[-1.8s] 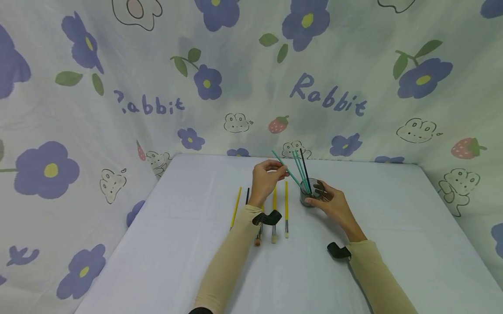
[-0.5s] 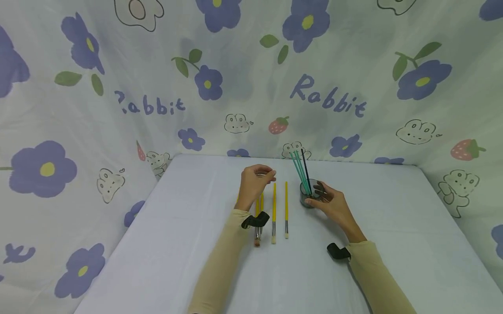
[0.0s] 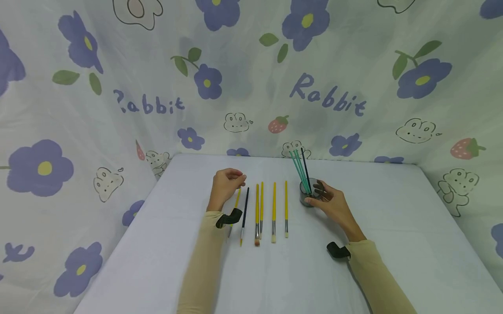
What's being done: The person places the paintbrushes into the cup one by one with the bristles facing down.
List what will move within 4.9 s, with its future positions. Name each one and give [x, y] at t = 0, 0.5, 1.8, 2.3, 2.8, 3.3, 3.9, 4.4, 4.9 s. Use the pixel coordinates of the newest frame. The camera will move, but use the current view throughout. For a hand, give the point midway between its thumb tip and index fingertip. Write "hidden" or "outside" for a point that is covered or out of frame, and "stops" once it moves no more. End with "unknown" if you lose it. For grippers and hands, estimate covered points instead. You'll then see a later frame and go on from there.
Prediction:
thin yellow paintbrush: [235, 210] [235, 210] [239, 202] [253, 184] [263, 177] [268, 175] [282, 166] [287, 168] [293, 171]
left hand: [236, 176] [229, 191] [230, 190] [239, 174] [247, 170] [251, 169] [267, 160] [275, 161] [282, 165]

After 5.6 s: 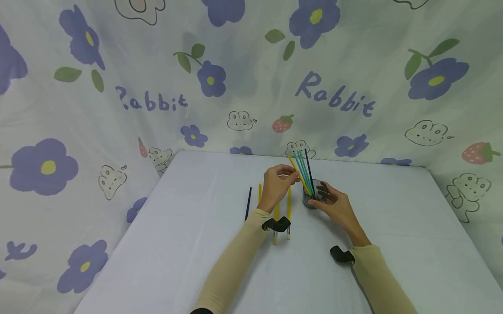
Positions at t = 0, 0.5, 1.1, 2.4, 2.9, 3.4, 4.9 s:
dark blue paintbrush: [248, 213] [248, 213] [248, 213] [248, 213] [245, 217] [243, 215] [261, 186]
left hand: [291, 172] [290, 175] [260, 171] [239, 202] [237, 207] [235, 204] [243, 179]

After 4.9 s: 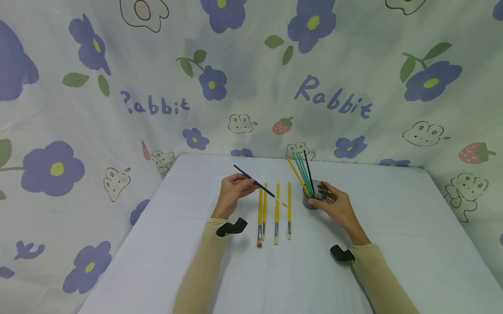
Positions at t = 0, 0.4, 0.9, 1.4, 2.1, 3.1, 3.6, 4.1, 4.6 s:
dark blue paintbrush: [261, 186] [270, 179] [278, 173] [288, 173] [295, 178] stops
left hand: [244, 180] [253, 175] [264, 170] [275, 170] [284, 175] [264, 175] [251, 186] [251, 199] [251, 200]

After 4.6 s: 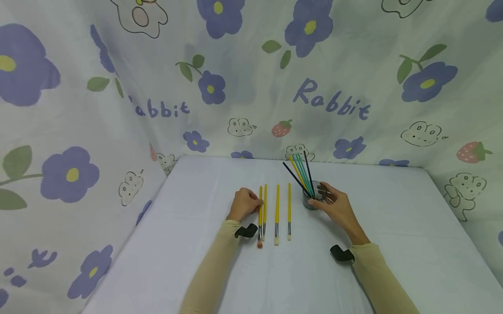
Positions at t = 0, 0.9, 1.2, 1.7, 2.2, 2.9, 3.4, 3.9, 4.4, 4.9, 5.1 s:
yellow paintbrush with brown bristles: [260, 216] [255, 219] [254, 215] [260, 207] [266, 195] [276, 184] [284, 177] [289, 177] [292, 179] stops
left hand: [252, 203] [246, 206] [245, 199] [246, 191] [248, 183] [257, 177] [266, 171] [275, 173] [280, 175] stops

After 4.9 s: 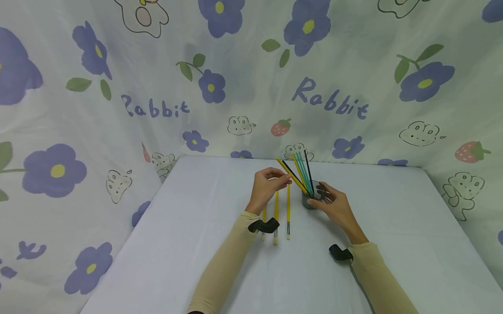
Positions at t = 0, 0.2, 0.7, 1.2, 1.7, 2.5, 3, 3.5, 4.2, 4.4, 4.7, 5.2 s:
yellow paintbrush with pale bristles: [265, 213] [265, 213] [265, 213] [265, 213] [264, 212] [258, 215] [257, 210] [263, 194] [271, 184] [275, 182] [279, 180] [284, 177]
left hand: [280, 176] [278, 176] [262, 177] [255, 187] [257, 199] [251, 210] [248, 201] [249, 189] [258, 180] [260, 178] [263, 175] [269, 172]

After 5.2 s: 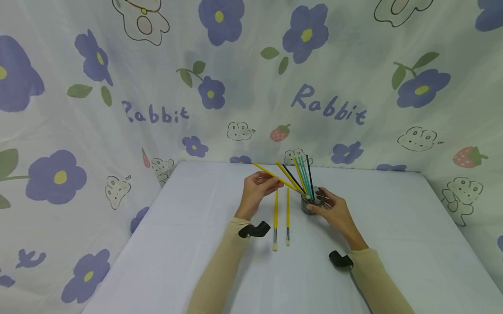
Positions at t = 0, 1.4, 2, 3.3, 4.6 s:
yellow paintbrush with pale bristles: [283, 181] [294, 184] stops
yellow paintbrush with wide pale bristles: [276, 220] [276, 220] [276, 220] [276, 220] [266, 205]
left hand: [269, 177] [284, 184] [269, 185] [268, 213] [254, 194]

